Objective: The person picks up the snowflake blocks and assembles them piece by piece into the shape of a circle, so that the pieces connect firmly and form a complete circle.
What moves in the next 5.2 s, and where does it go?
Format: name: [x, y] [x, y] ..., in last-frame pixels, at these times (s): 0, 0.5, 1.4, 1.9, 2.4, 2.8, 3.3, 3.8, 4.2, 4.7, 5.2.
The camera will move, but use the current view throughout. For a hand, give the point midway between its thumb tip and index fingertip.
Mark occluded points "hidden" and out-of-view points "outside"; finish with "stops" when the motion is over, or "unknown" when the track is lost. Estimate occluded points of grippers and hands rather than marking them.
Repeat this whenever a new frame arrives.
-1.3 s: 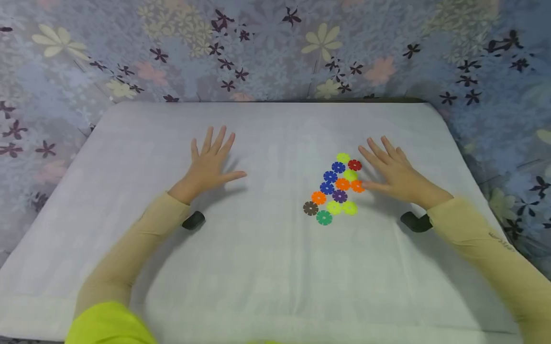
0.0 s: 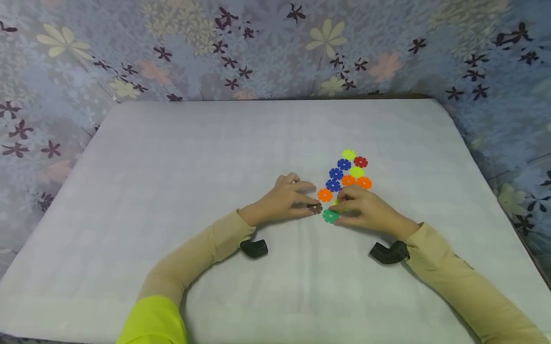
brown snowflake block: [317, 207] [314, 199] [311, 191] [311, 191] [313, 194] [312, 197] [310, 186] stops
green snowflake block: [330, 216] [331, 204] [322, 189] [322, 192] [322, 197] [320, 198] [320, 187] stops
orange snowflake block: [325, 195] [325, 195] [325, 195] [325, 195] [325, 195] [325, 195] [325, 195] [328, 196] [333, 192] stops
left hand: [322, 208] [318, 199] [314, 191] [313, 191] [315, 194] [316, 197] [315, 189] stops
right hand: [338, 217] [344, 204] [332, 190] [330, 190] [331, 194] [328, 195] [334, 183] [332, 199] [337, 187] stops

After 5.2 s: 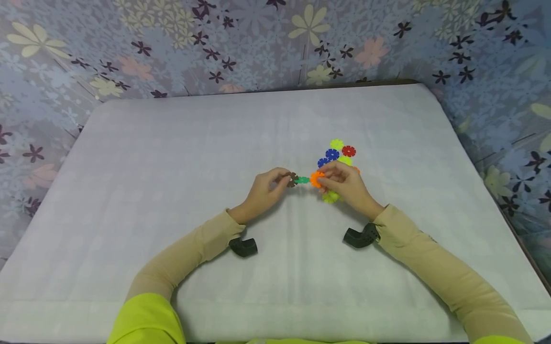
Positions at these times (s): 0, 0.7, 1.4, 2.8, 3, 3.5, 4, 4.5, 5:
brown snowflake block: [293, 180] [293, 181] [295, 186] [282, 198] [282, 200] [283, 205] [293, 209] [288, 211] [283, 213]
green snowflake block: [302, 180] [303, 181] [303, 187] [292, 191] [289, 189] [289, 194] [297, 197] [293, 199] [289, 203]
orange snowflake block: [317, 180] [318, 180] [316, 186] [302, 183] [298, 180] [295, 183] [298, 184] [298, 188] [296, 191]
blue snowflake block: [320, 174] [320, 174] [320, 174] [320, 174] [320, 174] [323, 177] [312, 181] [311, 184] [308, 190]
left hand: [299, 178] [299, 180] [300, 187] [303, 185] [301, 183] [298, 185] [302, 186] [301, 190] [300, 193]
right hand: [325, 178] [325, 178] [323, 187] [331, 171] [332, 174] [330, 177] [324, 182] [320, 187] [319, 194]

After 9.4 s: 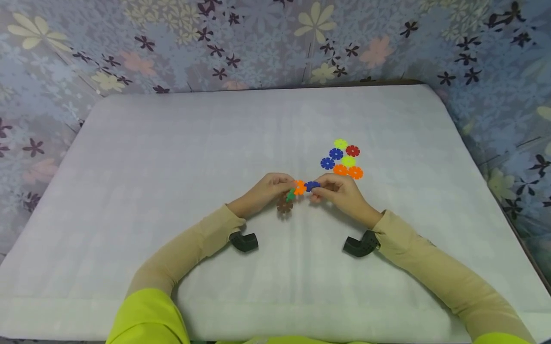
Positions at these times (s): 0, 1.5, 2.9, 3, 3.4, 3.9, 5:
blue snowflake block: [312, 185] [312, 187] [306, 177] [307, 179] [303, 174] [308, 185] [306, 188]
yellow snowflake block: [333, 197] [333, 197] [333, 197] [333, 197] [333, 194] [323, 175] [319, 184]
right hand: [319, 190] [319, 191] [335, 174] [335, 177] [334, 194] [329, 177] [327, 185]

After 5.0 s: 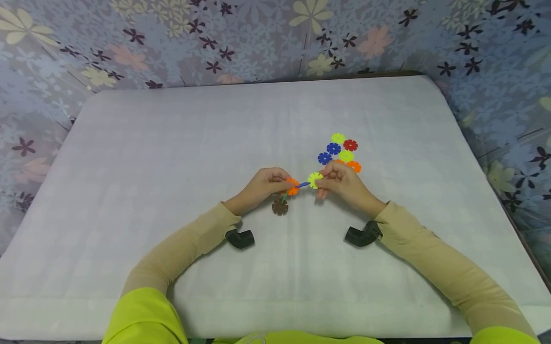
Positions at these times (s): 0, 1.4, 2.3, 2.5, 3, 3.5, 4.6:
brown snowflake block: [280, 206] [296, 210] [301, 224] [298, 224] [293, 228] [299, 222] [308, 225]
green snowflake block: [285, 198] [291, 201] [296, 215] [293, 214] [290, 219] [292, 214] [299, 219]
orange snowflake block: [292, 187] [286, 190] [290, 202] [288, 201] [286, 205] [285, 204] [290, 209]
blue snowflake block: [303, 184] [292, 178] [294, 191] [292, 190] [292, 195] [287, 192] [291, 199]
yellow snowflake block: [315, 181] [297, 169] [298, 180] [297, 180] [298, 185] [293, 182] [295, 187]
purple snowflake block: hidden [340, 179] [313, 177] [311, 178] [311, 183] [304, 178] [305, 180]
orange snowflake block: [339, 162] [339, 162] [339, 162] [339, 162] [339, 162] [338, 165] [321, 174]
left hand: [300, 186] [300, 174] [302, 185] [301, 184] [302, 189] [301, 183] [301, 188]
right hand: [324, 181] [341, 181] [323, 179] [322, 181] [319, 187] [346, 166] [328, 171]

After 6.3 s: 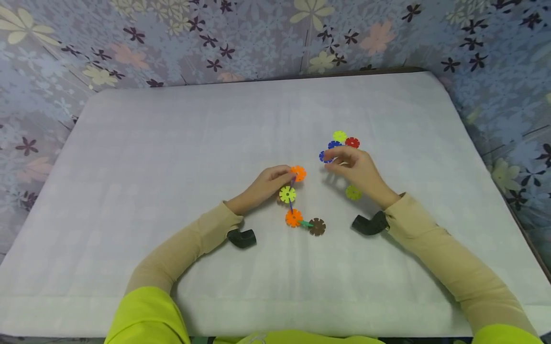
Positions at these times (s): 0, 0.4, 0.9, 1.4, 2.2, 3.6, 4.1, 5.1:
brown snowflake block: [317, 226] [321, 226] [322, 224] [325, 229] [329, 230] [330, 220] [332, 221] [334, 227]
green snowflake block: [306, 225] [308, 225] [310, 223] [313, 228] [317, 229] [319, 222] [320, 223] [325, 233]
orange snowflake block: [294, 218] [296, 221] [297, 220] [300, 224] [303, 227] [306, 220] [307, 223] [312, 239]
blue snowflake block: [291, 206] [290, 210] [291, 210] [294, 215] [298, 217] [298, 212] [299, 214] [301, 232]
yellow snowflake block: [288, 194] [287, 199] [287, 197] [290, 202] [292, 204] [290, 200] [291, 203] [291, 224]
purple snowflake block: [292, 183] [291, 188] [291, 187] [294, 192] [295, 193] [292, 188] [294, 192] [289, 212]
orange snowflake block: [298, 174] [298, 178] [296, 176] [299, 181] [299, 182] [295, 178] [298, 181] [288, 200]
yellow snowflake block: [353, 192] [353, 192] [352, 191] [323, 179] [312, 182] [305, 171] [308, 174] [296, 191]
blue snowflake block: [325, 156] [325, 156] [325, 156] [325, 156] [325, 156] [322, 166] [319, 168] [305, 183]
right hand: [329, 165] [353, 168] [357, 190] [327, 178] [323, 184] [328, 174] [330, 169] [318, 179]

